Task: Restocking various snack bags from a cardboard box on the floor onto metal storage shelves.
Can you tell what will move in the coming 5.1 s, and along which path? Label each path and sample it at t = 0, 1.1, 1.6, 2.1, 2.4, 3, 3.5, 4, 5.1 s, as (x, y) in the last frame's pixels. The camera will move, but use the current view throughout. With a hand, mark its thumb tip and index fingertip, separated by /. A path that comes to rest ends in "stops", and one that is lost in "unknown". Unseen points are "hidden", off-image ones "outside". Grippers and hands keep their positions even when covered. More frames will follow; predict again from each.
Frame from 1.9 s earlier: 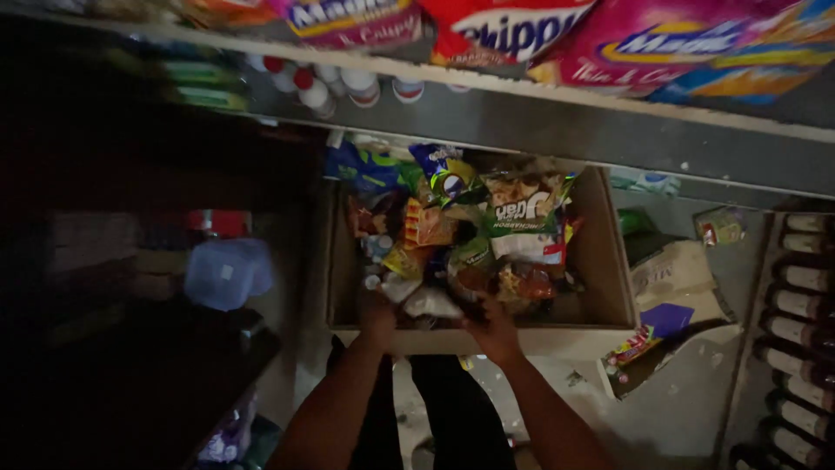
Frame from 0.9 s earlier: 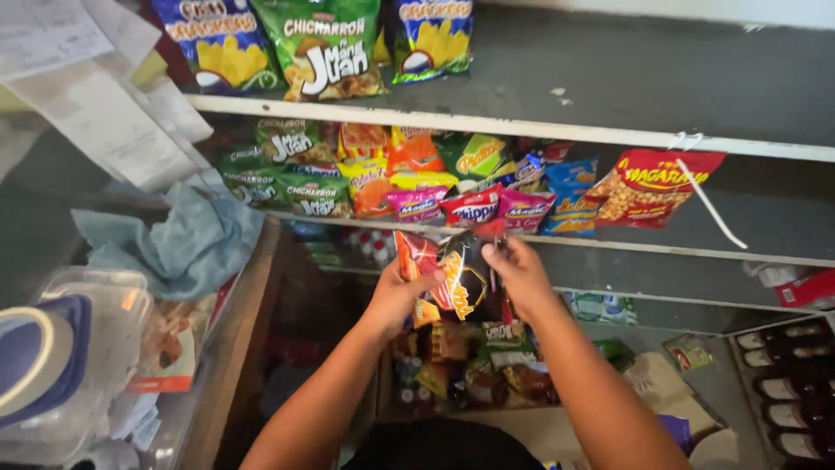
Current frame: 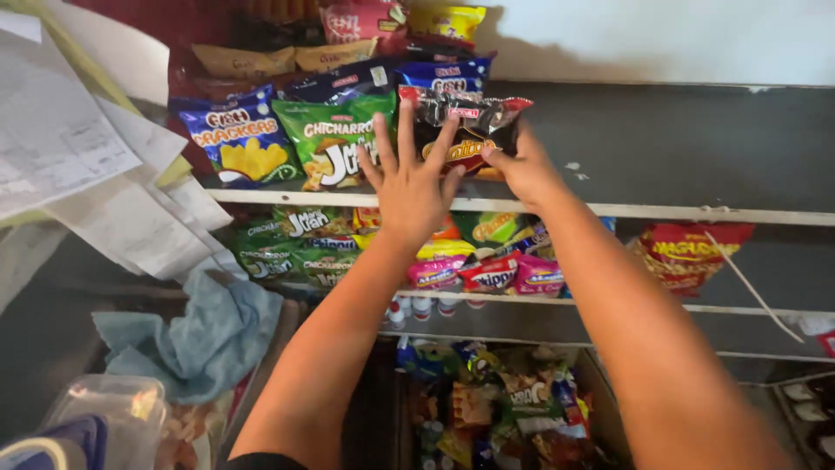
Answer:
black Piattos chip bag: (466, 131) (457, 121) (437, 86) stops
striped Oishi prawn crackers bag: (470, 405) (470, 405) (470, 405) (470, 405) (470, 405) (475, 395) (487, 441) (501, 385) (441, 134)
left hand: (460, 171)/(450, 120) (435, 162)/(424, 110) (439, 158)/(426, 112) unknown
right hand: (484, 150)/(494, 116) (458, 140)/(518, 82) (491, 136)/(548, 105) (533, 267)/(565, 240) (539, 354)/(549, 338) (509, 447)/(515, 432) (517, 422)/(517, 424) (507, 379)/(505, 367) (452, 145)/(496, 112)

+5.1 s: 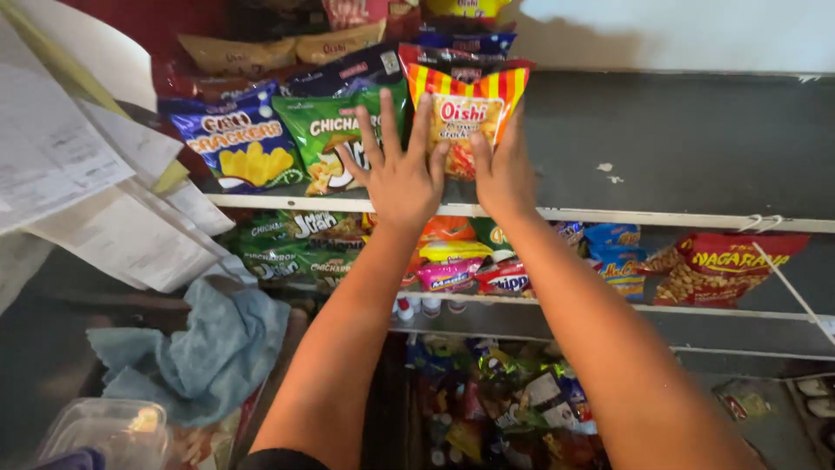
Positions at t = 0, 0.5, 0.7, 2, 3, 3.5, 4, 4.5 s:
striped Oishi prawn crackers bag: (465, 117) (460, 117) (460, 118) hidden hidden hidden (451, 136) (451, 136)
pink snack bag: (489, 381) (489, 381) (489, 381) (489, 381) (470, 410) (471, 395) (500, 415) (533, 375)
green Mang Juan chicharron bag: hidden hidden hidden hidden (495, 419) (513, 421) hidden hidden
left hand: (443, 138)/(427, 94) (446, 140)/(421, 95) (447, 140)/(423, 97) (499, 247)/(483, 229) (479, 417)/(475, 409) (479, 423)/(476, 422) (497, 417)/(500, 421) (529, 435)/(510, 354)
right hand: (478, 130)/(528, 93) (472, 126)/(522, 87) (476, 125)/(528, 87) (523, 257)/(539, 226) (503, 423)/(495, 398) (516, 451)/(513, 417) (513, 453)/(516, 402) (585, 378)/(566, 335)

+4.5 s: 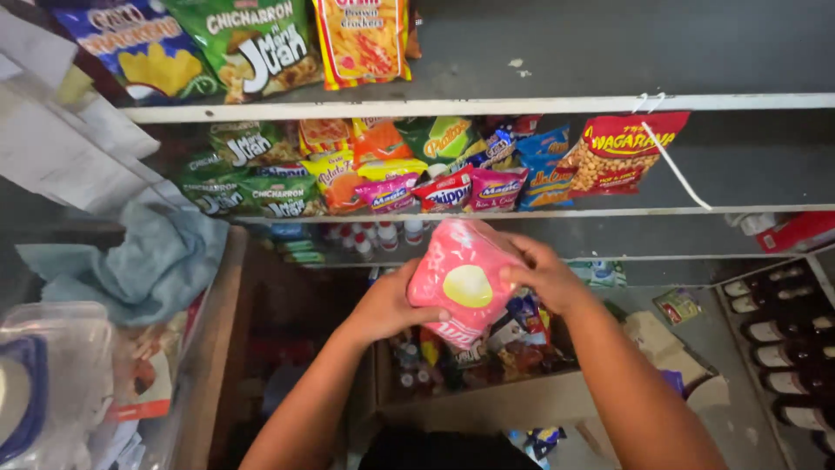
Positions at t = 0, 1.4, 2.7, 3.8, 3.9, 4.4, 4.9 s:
pink snack bag: (465, 281) outside outside hidden hidden hidden hidden
left hand: (448, 318)/(435, 255) (462, 53)/outside (468, 52)/outside unknown
right hand: (506, 273)/(493, 240) (507, 30)/(524, 3) (499, 2)/outside (554, 115)/(555, 121) (535, 180)/(536, 180) (477, 349)/(479, 346) (481, 374)/(486, 367)

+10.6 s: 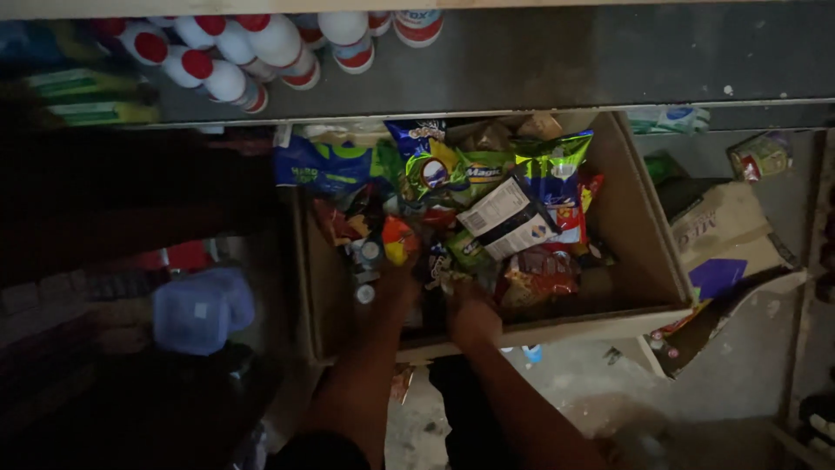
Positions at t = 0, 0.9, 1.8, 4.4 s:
yellow-orange Potato Fries bag: (399, 242) outside hidden hidden
left hand: (431, 272)/(422, 247) outside unknown
right hand: (454, 299)/(460, 286) (546, 445)/(552, 372) unknown

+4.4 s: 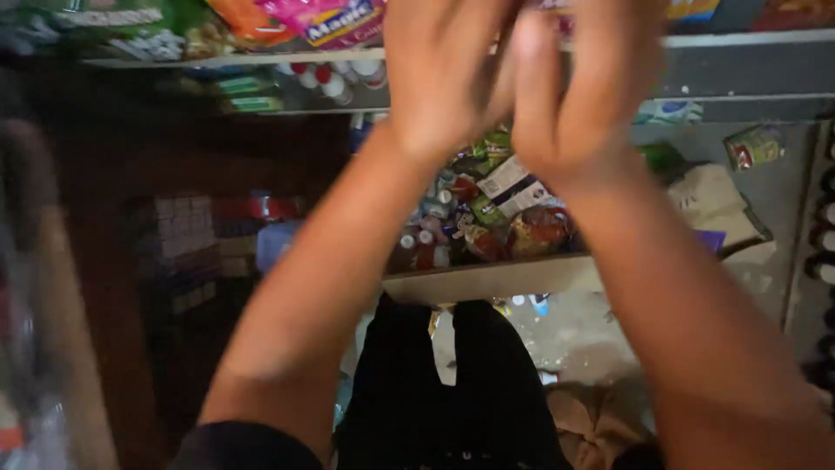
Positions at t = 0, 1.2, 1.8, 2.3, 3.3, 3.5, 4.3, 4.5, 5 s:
blue Oishi fish crackers bag: hidden (465, 135) (472, 240) (554, 240) hidden hidden hidden hidden hidden
left hand: (527, 24)/outside (475, 158)/(451, 152) (461, 271)/(459, 251) (491, 272)/(458, 216) unknown
right hand: (546, 25)/outside (473, 199)/(477, 170) (486, 221)/(485, 213) (676, 219)/(658, 150) unknown

